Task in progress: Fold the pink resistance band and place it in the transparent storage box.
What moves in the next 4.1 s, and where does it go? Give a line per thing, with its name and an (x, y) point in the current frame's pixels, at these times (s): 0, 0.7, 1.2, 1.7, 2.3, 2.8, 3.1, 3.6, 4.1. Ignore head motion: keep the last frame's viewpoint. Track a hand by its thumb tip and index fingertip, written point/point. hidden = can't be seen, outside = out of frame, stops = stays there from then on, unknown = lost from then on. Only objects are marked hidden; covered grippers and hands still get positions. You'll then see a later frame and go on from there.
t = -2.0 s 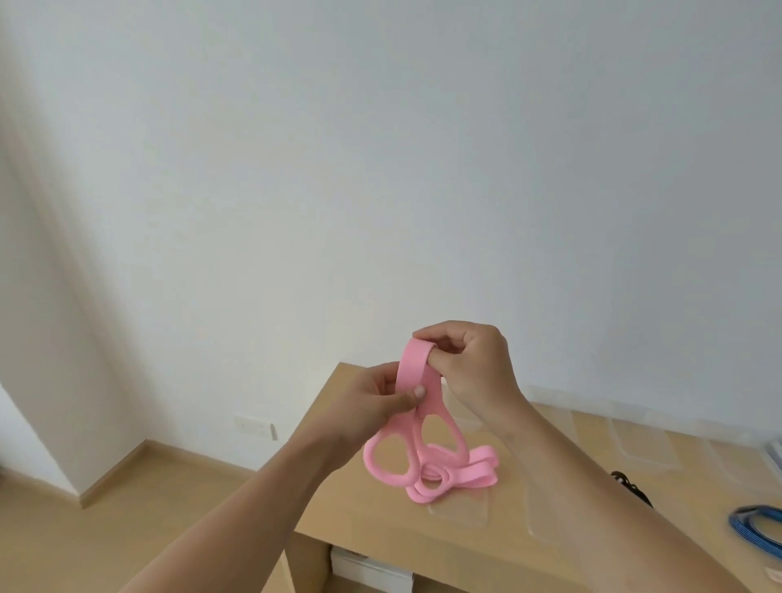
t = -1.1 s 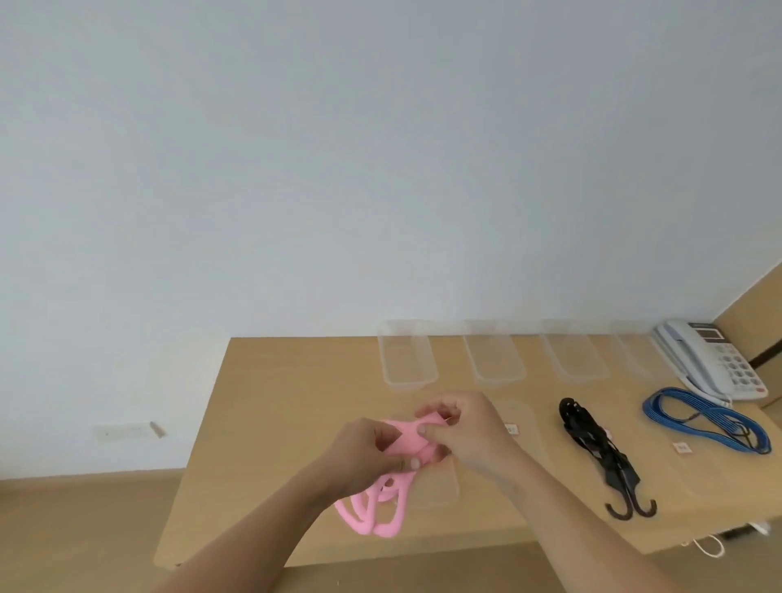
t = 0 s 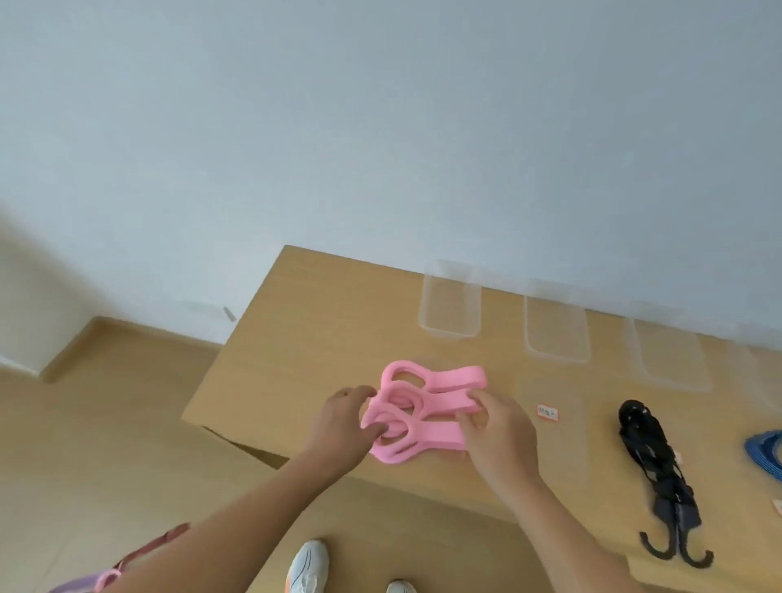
left hand: (383, 424)/(376, 393) outside outside outside outside outside outside outside outside
right hand: (465, 416)/(465, 398) outside/(182, 562) outside outside outside outside outside outside outside

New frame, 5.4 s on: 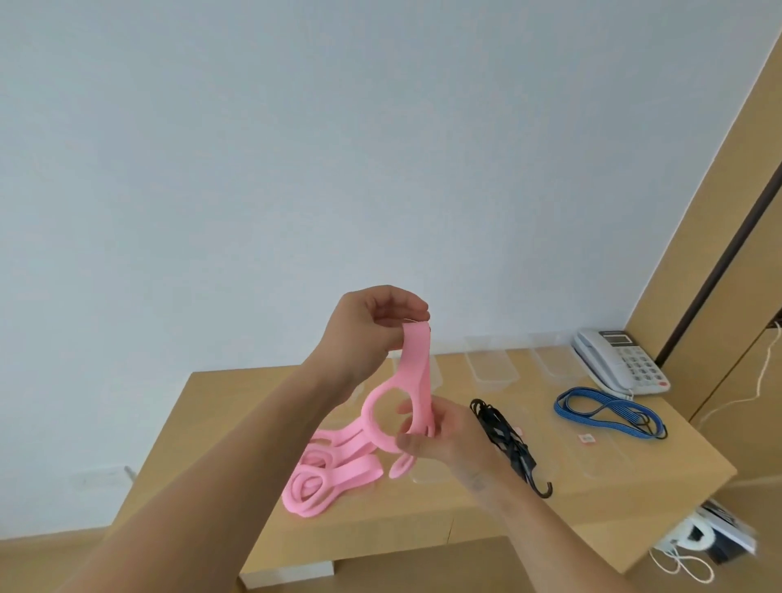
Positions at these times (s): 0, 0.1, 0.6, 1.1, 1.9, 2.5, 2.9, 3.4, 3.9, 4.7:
pink resistance band: (413, 385) (398, 377) (372, 353) (405, 324) (418, 318) (413, 334) (418, 383) (425, 425) stops
left hand: (406, 339)/(420, 318) (386, 332)/(402, 312) (368, 315)/(383, 297) (395, 289)/(406, 276) (406, 274)/(418, 261) (381, 298)/(402, 283) (391, 358)/(389, 358) (407, 403)/(401, 400) (372, 422)/(370, 410) outside
right hand: (390, 443)/(398, 414) (381, 435)/(387, 412) (384, 390)/(380, 396) (431, 349)/(391, 364) (436, 340)/(418, 336) (438, 371)/(437, 366) (452, 390)/(451, 377) (462, 409)/(449, 401) (405, 423)/(393, 410) outside

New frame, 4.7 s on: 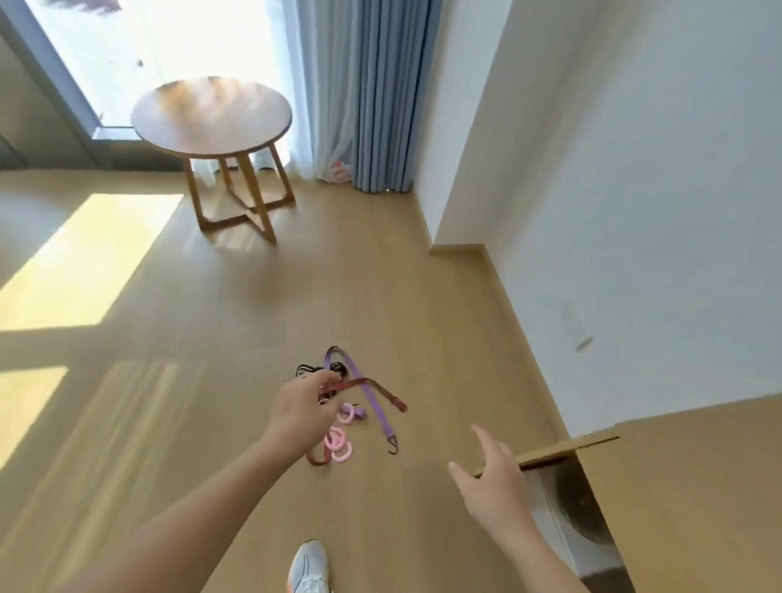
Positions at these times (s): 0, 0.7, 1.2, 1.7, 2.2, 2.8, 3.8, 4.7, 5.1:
pink resistance band: (332, 438) (332, 438) (304, 423) (322, 386) (386, 294) outside outside hidden hidden
left hand: (338, 398)/(343, 383) (316, 415)/(312, 409) (296, 448)/(294, 443) (311, 400)/(312, 393) (386, 308)/(398, 300) outside outside unknown
right hand: (452, 459)/(473, 421) (368, 418)/(372, 406) (336, 437)/(341, 431) (329, 403)/(332, 396) (386, 284)/(388, 281) outside unknown

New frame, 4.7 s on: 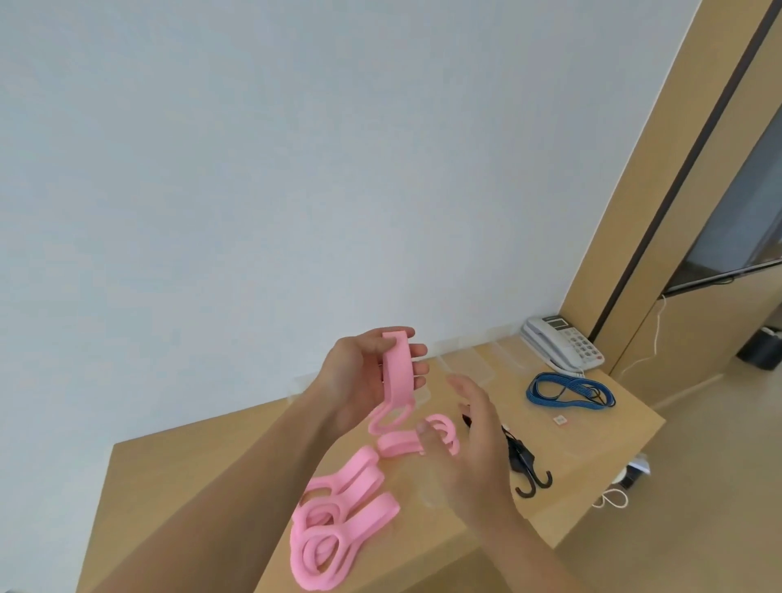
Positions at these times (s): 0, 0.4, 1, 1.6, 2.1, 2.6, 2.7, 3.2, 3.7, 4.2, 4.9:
pink resistance band: (397, 379) (433, 382) (431, 454) (415, 459) (439, 454) stops
left hand: (392, 349)/(411, 340) (407, 342)/(418, 324) (399, 453)/(411, 439) (385, 470)/(376, 452) outside unknown
right hand: (417, 421)/(442, 376) (449, 419)/(446, 415) (471, 448)/(457, 437) (422, 459)/(419, 436) outside outside outside outside outside unknown

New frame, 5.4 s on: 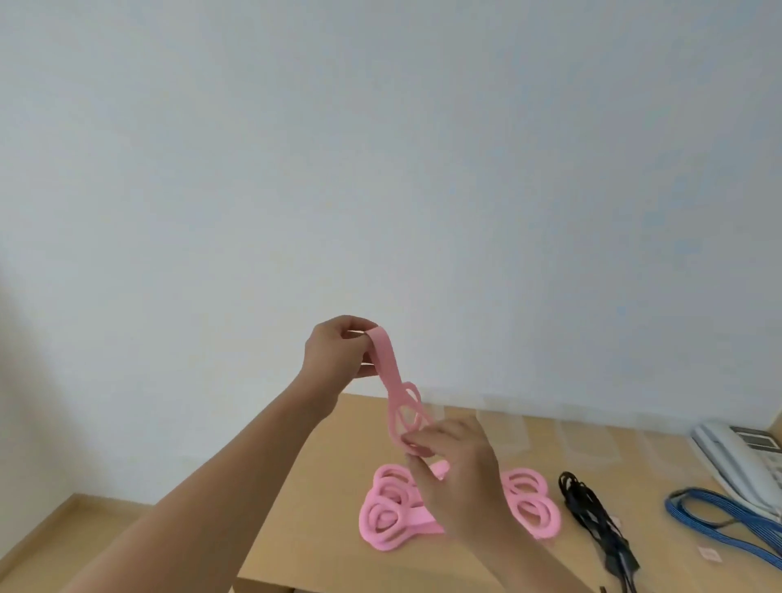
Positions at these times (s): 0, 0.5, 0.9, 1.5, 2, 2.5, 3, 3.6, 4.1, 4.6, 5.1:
pink resistance band: (393, 381) (476, 406) (481, 425) (509, 524) (524, 516) (514, 533) stops
left hand: (366, 348)/(377, 338) (461, 349)/(470, 340) (461, 355)/(482, 347) (456, 518)/(468, 500) (469, 524)/(476, 502) (327, 555)/(328, 530) outside outside outside outside outside
right hand: (409, 452)/(404, 441) (477, 457)/(491, 425) (478, 473)/(478, 472) (558, 543)/(556, 533) (570, 529)/(567, 526) (424, 549)/(423, 538) outside outside outside outside outside

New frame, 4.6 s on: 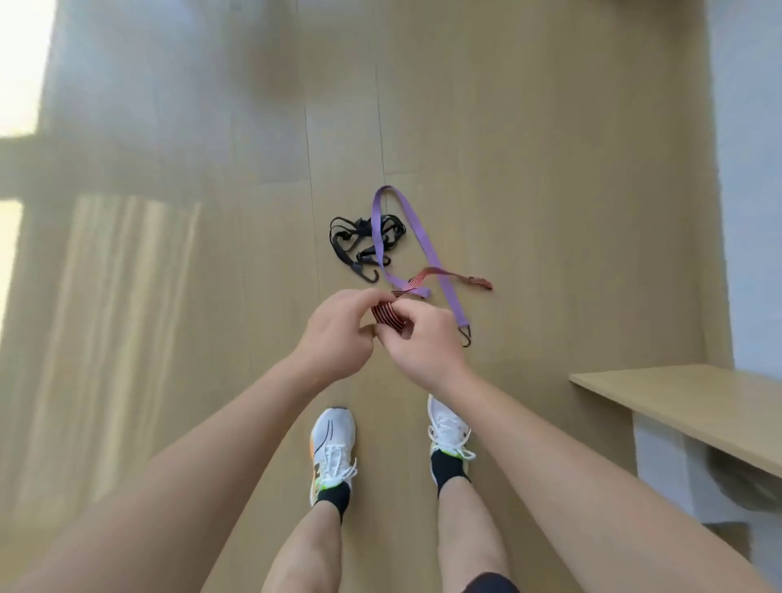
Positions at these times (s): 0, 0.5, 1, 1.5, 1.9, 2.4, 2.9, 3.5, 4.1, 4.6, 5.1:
red striped strap with hooks: (393, 312) (658, 64) hidden hidden hidden hidden hidden hidden hidden hidden hidden

